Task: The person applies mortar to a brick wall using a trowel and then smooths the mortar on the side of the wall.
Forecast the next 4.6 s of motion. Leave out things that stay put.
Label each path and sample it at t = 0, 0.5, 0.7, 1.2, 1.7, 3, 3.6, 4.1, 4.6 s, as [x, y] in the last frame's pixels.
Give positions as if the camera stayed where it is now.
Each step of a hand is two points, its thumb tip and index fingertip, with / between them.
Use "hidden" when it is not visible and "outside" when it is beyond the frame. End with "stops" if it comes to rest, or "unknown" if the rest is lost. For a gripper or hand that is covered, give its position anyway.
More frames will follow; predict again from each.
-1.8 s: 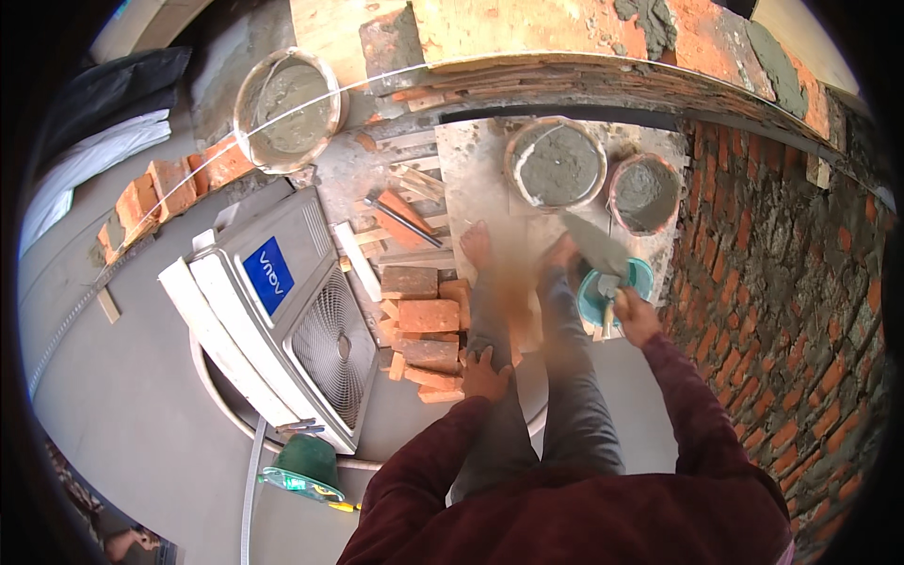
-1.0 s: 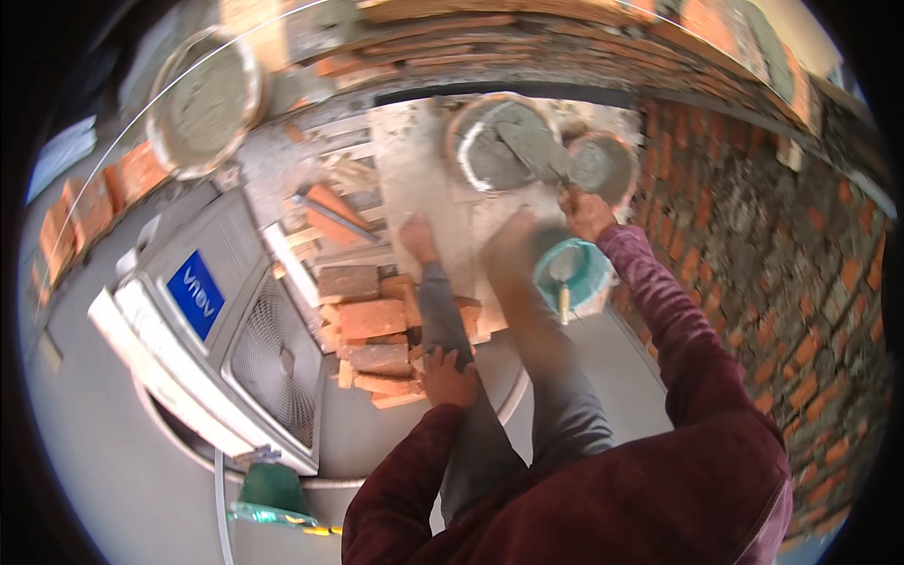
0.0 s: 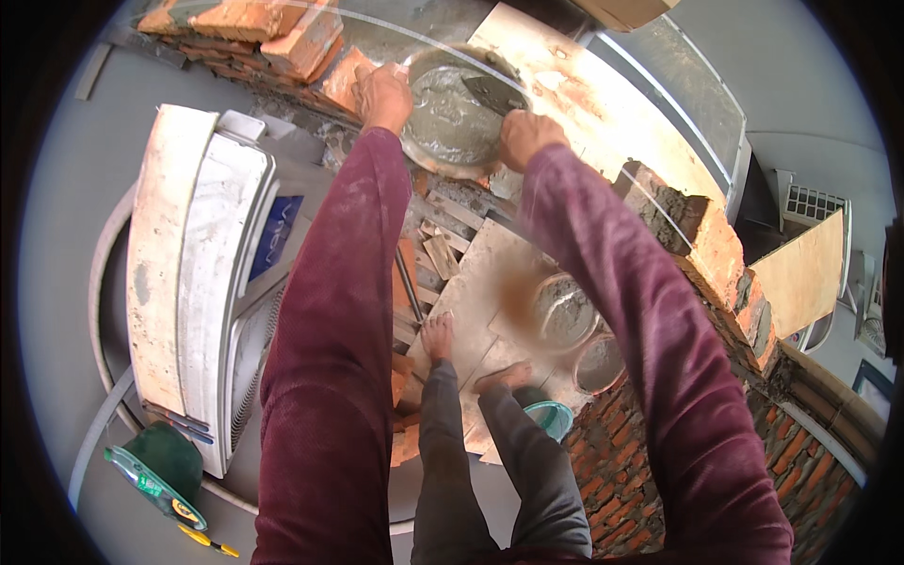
metal trowel with wooden handle: [494, 95] [476, 161] [468, 165] [463, 140] [513, 245] [769, 376] [758, 382] [760, 390] [780, 388]
left hand: [404, 72]/[401, 71] [394, 104]/[394, 113] [397, 106]/[398, 114] [375, 113]/[380, 118] [365, 439]/[367, 427] [606, 419]/[573, 423] [746, 345]/[729, 340] [737, 347]/[729, 343] [736, 352]/[727, 346]
right hand: [513, 143]/[518, 140] [480, 170]/[478, 183] [468, 181]/[473, 186] [457, 188]/[461, 182] [526, 363]/[527, 328] [751, 402]/[744, 393] [740, 415]/[731, 412] [744, 420]/[735, 418] [768, 412]/[757, 416]

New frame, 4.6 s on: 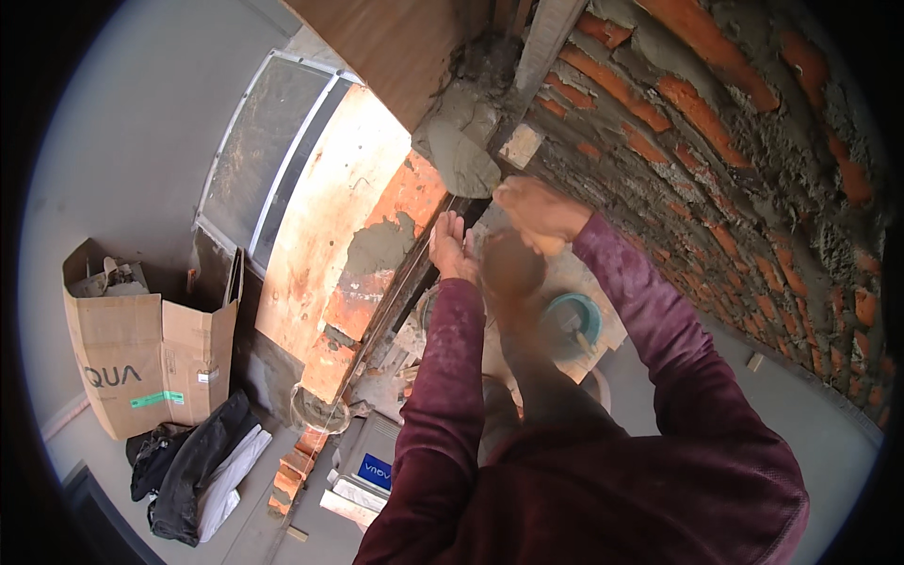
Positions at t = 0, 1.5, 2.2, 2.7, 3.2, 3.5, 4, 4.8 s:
metal trowel with wooden handle: [465, 161] [343, 462] [342, 405] [338, 409] [347, 431] [395, 433] [411, 199] [479, 180]
left hand: [441, 217]/[443, 214] [487, 439]/[466, 428] [473, 431]/[462, 426] [474, 437]/[463, 431] [485, 441]/[470, 434] [476, 446]/[459, 436] [481, 436]/[466, 426] [485, 427]/[479, 422]
right hand: [501, 193]/[511, 207] [353, 451]/[353, 445] [348, 403]/[351, 403] [355, 411]/[356, 407] [379, 436]/[371, 428] [449, 441]/[435, 431] [521, 182]/[488, 178] [543, 215]/[548, 198]

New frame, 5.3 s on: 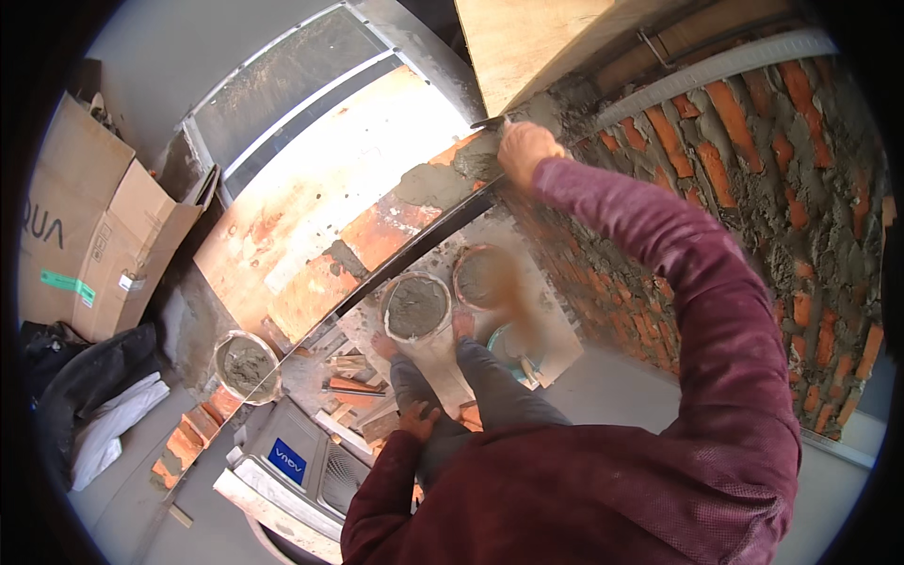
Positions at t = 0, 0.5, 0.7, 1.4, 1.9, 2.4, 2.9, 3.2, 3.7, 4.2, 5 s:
metal trowel with wooden handle: [489, 123] [525, 165] [538, 167] [485, 205] [485, 208] [514, 163] [448, 313] [293, 395] [256, 358] [255, 374] [293, 398]
left hand: [437, 411]/[425, 402] [419, 414]/[409, 404] [413, 416]/[404, 405] [403, 408]/[397, 397] [370, 409]/[363, 398] [421, 442]/[411, 423] [465, 437]/[437, 421] [470, 425]/[441, 414] [441, 416]/[424, 413] [443, 419]/[427, 414] [442, 425]/[424, 418]
right hand: [531, 153]/[521, 125] [566, 203]/[573, 201] [574, 200]/[581, 198] [514, 237]/[510, 248] [495, 220]/[479, 225] [526, 192]/[520, 216] [495, 362]/[491, 339] [340, 399]/[332, 391] [276, 359]/[277, 355] [273, 375]/[276, 375] [337, 403]/[331, 397]

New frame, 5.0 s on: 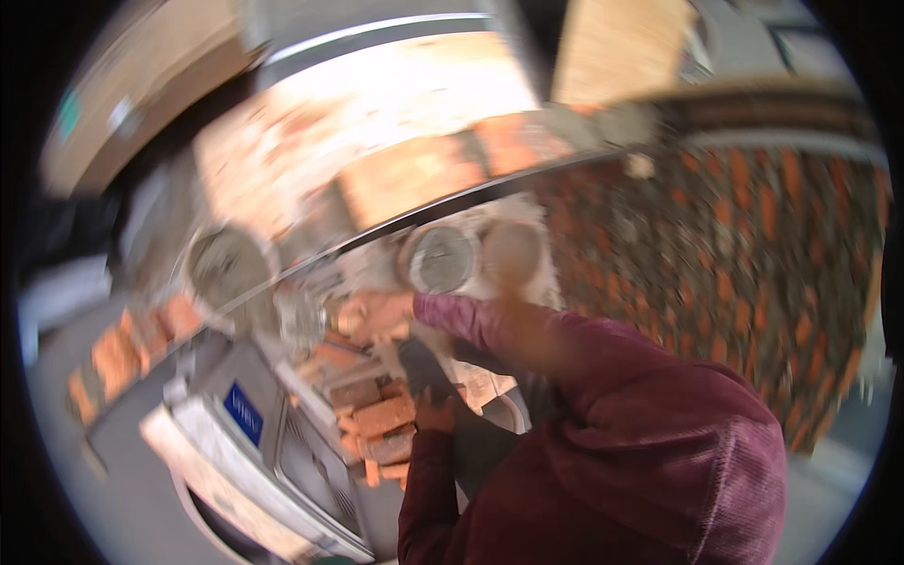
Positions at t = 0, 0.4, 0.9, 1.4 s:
metal trowel with wooden handle: [297, 319] [593, 242] [672, 132] [669, 154]
left hand: [453, 398]/[428, 387] [438, 405]/[417, 394] [473, 373]/[453, 363] [474, 346]/[461, 334]
right hand: [361, 339]/[351, 331] [652, 307]/[635, 283] [695, 199]/[693, 177] [682, 194]/[678, 193]

